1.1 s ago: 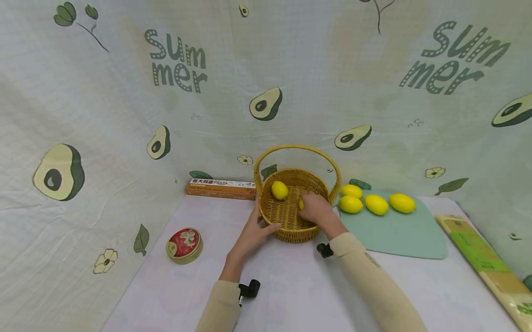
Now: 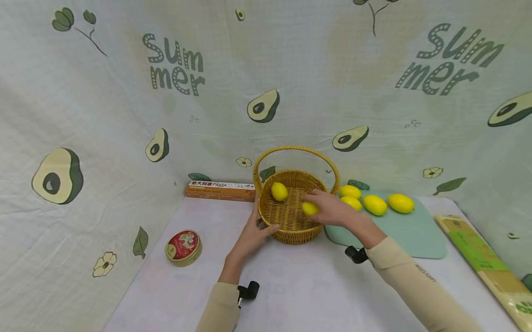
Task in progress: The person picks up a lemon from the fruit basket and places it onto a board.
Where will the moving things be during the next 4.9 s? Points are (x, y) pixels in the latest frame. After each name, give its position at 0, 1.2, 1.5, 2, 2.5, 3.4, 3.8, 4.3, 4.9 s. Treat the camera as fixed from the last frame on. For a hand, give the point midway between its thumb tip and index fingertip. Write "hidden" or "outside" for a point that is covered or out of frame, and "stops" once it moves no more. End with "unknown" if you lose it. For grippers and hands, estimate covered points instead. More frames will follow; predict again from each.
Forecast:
yellow lemon: (310, 207) (362, 232) (370, 233) (377, 224) (378, 218) (381, 228) stops
right hand: (306, 211) (358, 236) (366, 237) (377, 228) (379, 220) (353, 217) (331, 207) (306, 205) (292, 194)

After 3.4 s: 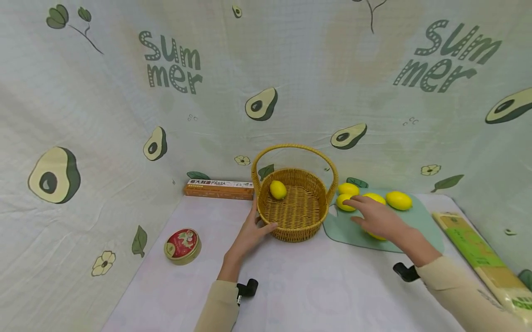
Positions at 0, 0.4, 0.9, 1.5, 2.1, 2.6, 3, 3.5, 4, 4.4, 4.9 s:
yellow lemon: (278, 190) (278, 190) (278, 190) (278, 190) (277, 189) (277, 200) (280, 205) (291, 208) (303, 206) (316, 208) (342, 207)
right hand: (351, 214) (329, 205) (304, 202) (290, 193) (278, 187) (274, 200) (277, 206) (289, 210) (302, 210) (317, 212) (344, 211)

